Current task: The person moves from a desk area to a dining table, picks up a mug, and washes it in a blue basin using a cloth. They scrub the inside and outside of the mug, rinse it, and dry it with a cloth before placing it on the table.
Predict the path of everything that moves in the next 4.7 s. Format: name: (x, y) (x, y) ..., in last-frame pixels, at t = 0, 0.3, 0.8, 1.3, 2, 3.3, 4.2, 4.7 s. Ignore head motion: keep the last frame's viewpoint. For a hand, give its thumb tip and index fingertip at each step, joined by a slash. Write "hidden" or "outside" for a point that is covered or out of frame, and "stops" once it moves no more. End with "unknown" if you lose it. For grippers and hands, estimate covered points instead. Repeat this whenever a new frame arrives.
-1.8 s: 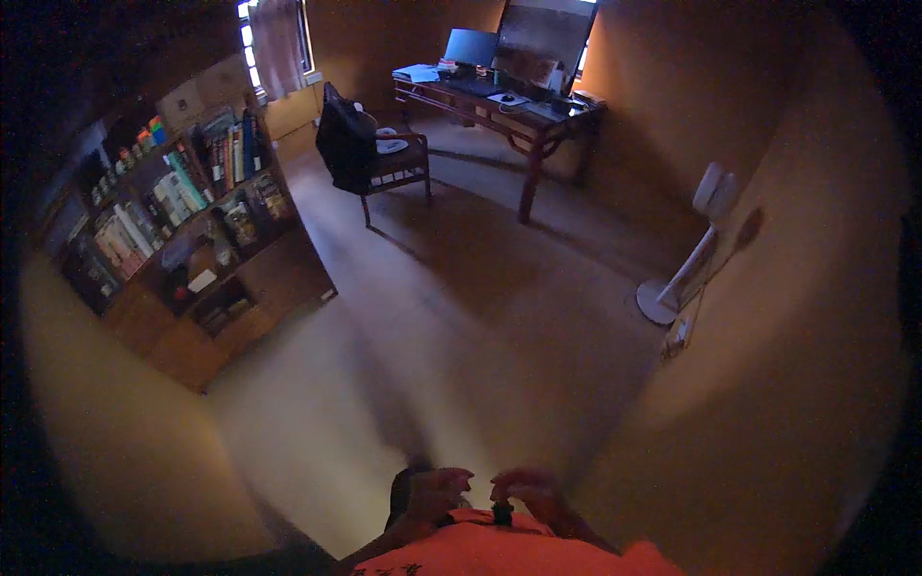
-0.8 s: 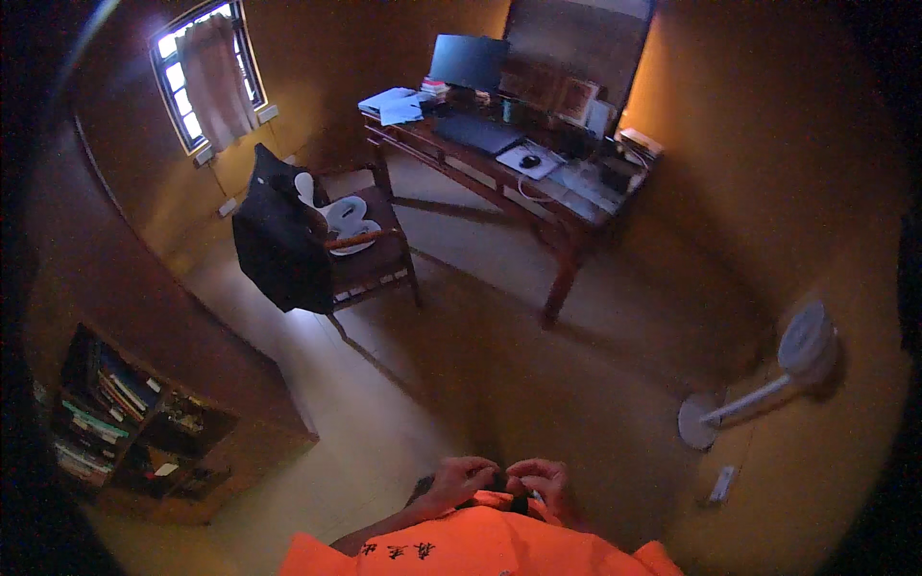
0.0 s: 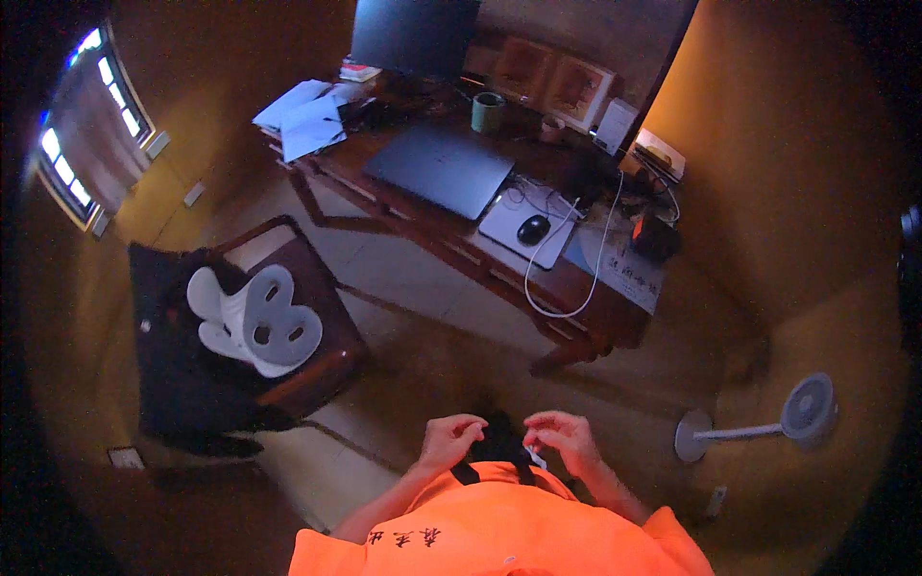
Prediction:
green ceramic mug: (487, 112) (487, 112) (487, 112) (487, 112) (486, 115) (475, 106) (505, 109) (505, 104)
left hand: (478, 425)/(483, 422) (454, 309)/(458, 312) (456, 154)/(452, 140) (482, 133)/(466, 105) (488, 133)/(473, 103) (480, 123)/(468, 102) (505, 114)/(501, 106) (501, 117)/(488, 94)
right hand: (539, 433)/(529, 423) (544, 293)/(537, 280) (563, 187)/(568, 175) (553, 147)/(572, 130) (544, 146)/(559, 124) (547, 166)/(551, 152) (536, 180)/(538, 170) (531, 172)/(535, 160)

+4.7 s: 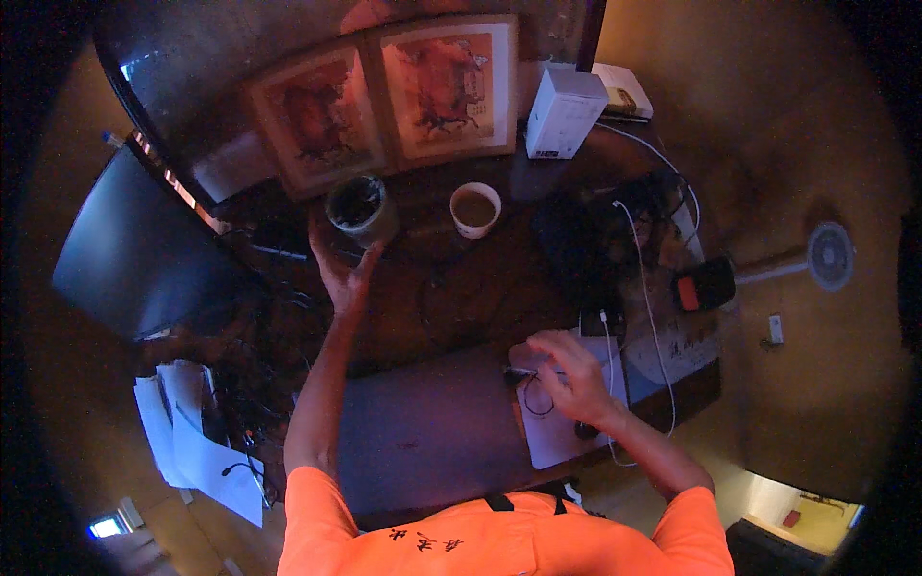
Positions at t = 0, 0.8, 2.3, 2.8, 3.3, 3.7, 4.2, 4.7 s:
left hand: (376, 244)/(315, 215) (535, 462)/(535, 452) (546, 489)/(551, 480) (669, 505)/(671, 496) (701, 503)/(702, 495) (719, 486)/(714, 482) (726, 493)/(716, 492) (718, 523)/(714, 520)
right hand: (546, 366)/(536, 342) (571, 412)/(558, 406) (570, 502)/(557, 495) (679, 507)/(674, 501) (707, 502)/(704, 496) (717, 480)/(713, 476) (726, 489)/(721, 487) (719, 511)/(715, 508)

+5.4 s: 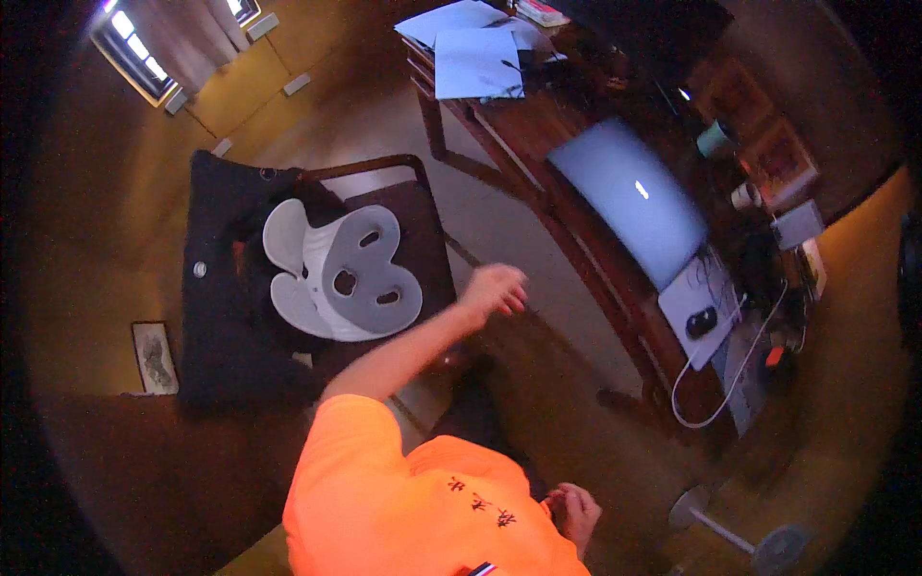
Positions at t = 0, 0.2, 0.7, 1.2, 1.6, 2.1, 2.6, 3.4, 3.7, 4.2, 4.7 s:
white printed sheet of paper: (477, 63) (477, 63) (474, 62) (492, 37) (491, 31) (524, 48) (525, 47) (518, 43) (513, 41) (525, 52) (533, 66)
left hand: (519, 273)/(523, 281) (444, 160)/(445, 163) (438, 86)/(434, 93) (500, 67)/(502, 54) (488, 68)/(494, 58) (510, 86)/(519, 78) (505, 83)/(513, 76) (481, 78)/(486, 72) (481, 82)/(484, 76) (492, 84)/(491, 77) (478, 65)/(478, 45)
right hand: (570, 491)/(561, 487) (559, 458)/(550, 456) (555, 441)/(550, 440) (574, 415)/(570, 415) (572, 417)/(571, 416) (576, 414)/(573, 410) (573, 409)/(570, 407) (656, 242)/(647, 244) (584, 93)/(578, 103) (514, 67)/(515, 77) (517, 75)/(521, 86)

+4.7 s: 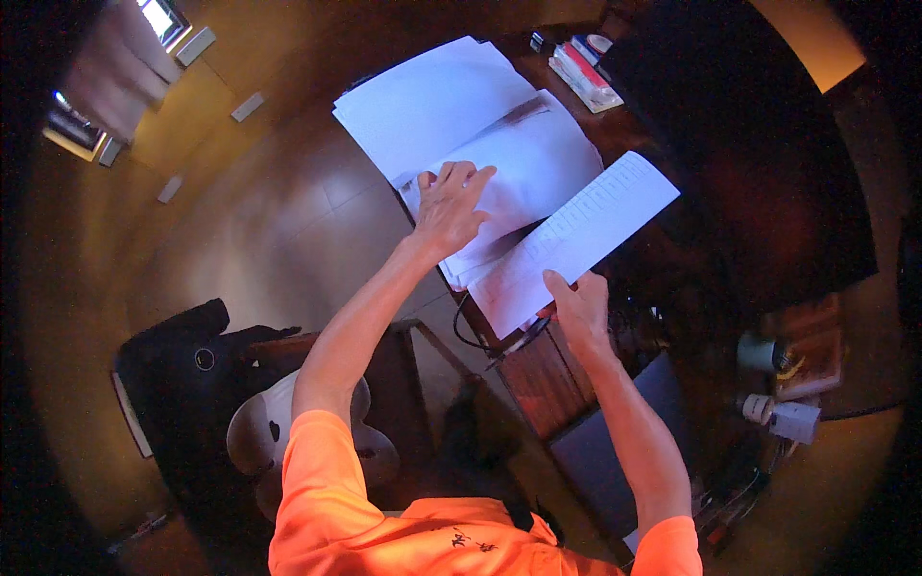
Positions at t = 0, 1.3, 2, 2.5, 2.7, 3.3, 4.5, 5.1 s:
white printed sheet of paper: (576, 242) (561, 226) (515, 214) (522, 203) (516, 209) (516, 209) hidden hidden
left hand: (483, 216)/(487, 172) (465, 208)/(475, 193) (447, 210)/(446, 184) (437, 208)/(434, 187) (428, 207)/(427, 185) (444, 451)/(447, 445) outside outside
right hand: (548, 274)/(549, 283) (525, 252)/(524, 256) (512, 335)/(505, 325) (524, 361)/(514, 354) (531, 387)/(520, 378) (550, 538)/(545, 525) outside outside

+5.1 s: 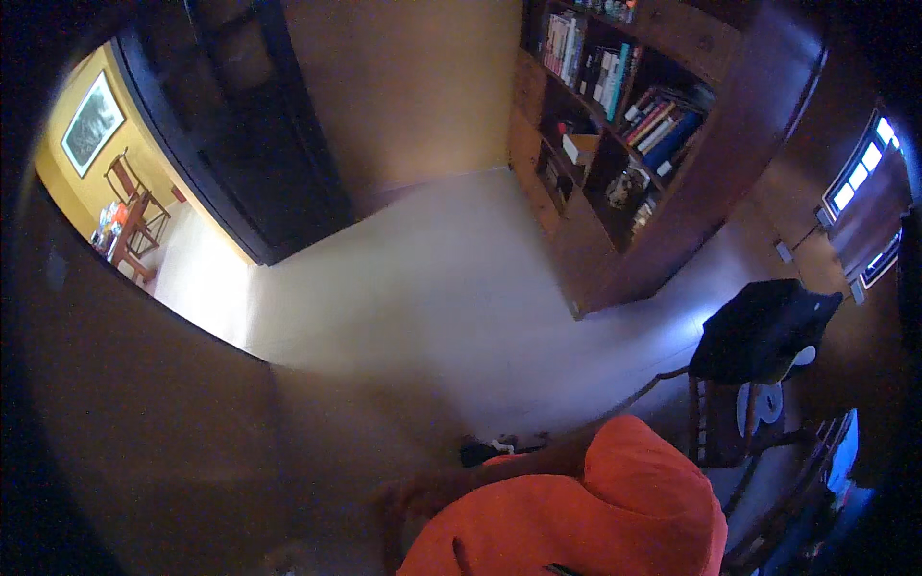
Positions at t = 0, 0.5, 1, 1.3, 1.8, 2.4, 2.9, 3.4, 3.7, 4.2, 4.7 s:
left hand: (405, 487)/(402, 483) (236, 357)/(244, 356) (74, 280)/(71, 285) (68, 295)/(63, 296) (71, 304)/(67, 293) (69, 309)/(69, 301) (63, 317)/(66, 327) (230, 330)/(231, 324) (197, 317)/(199, 314) (149, 283)/(152, 284) (174, 214)/(176, 215)
right hand: (406, 514)/(401, 514) (311, 369)/(315, 375) (244, 276)/(244, 283) (222, 245)/(223, 253) (192, 259)/(194, 265) (174, 270)/(177, 274) (183, 268)/(188, 275) (174, 256)/(177, 260) (166, 248)/(167, 254) (155, 230)/(156, 234) (179, 174)/(179, 177)

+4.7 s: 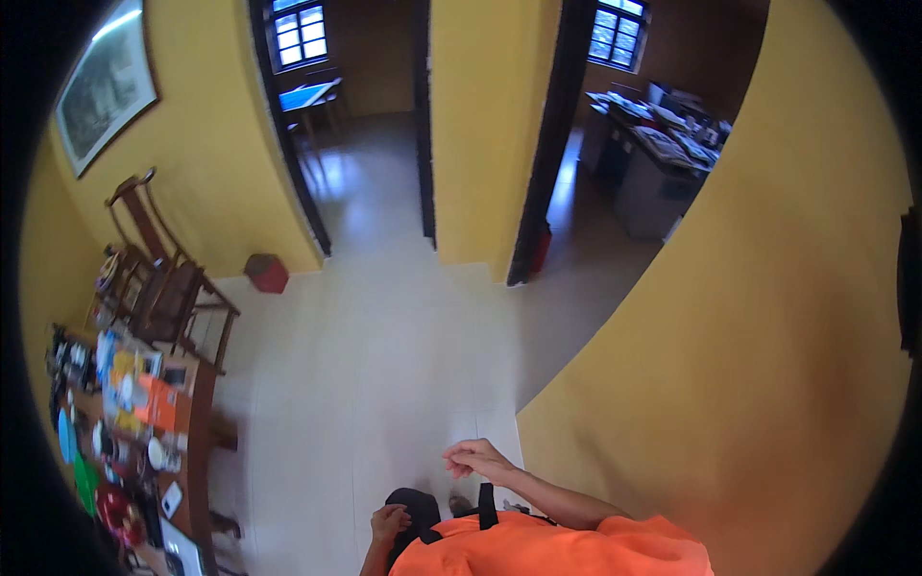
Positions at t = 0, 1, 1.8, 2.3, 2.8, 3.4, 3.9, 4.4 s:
left hand: (402, 510)/(406, 508) (384, 279)/(385, 283) (365, 233)/(366, 236) (339, 214)/(340, 220) (333, 192)/(335, 196) (332, 195)/(334, 200) (336, 142)/(337, 147) (343, 139)/(342, 142)
right hand: (452, 458)/(443, 458) (446, 291)/(454, 298) (429, 243)/(432, 247) (380, 201)/(381, 203) (369, 167)/(367, 173) (368, 184)/(370, 189) (360, 172)/(361, 176) (352, 151)/(351, 156)

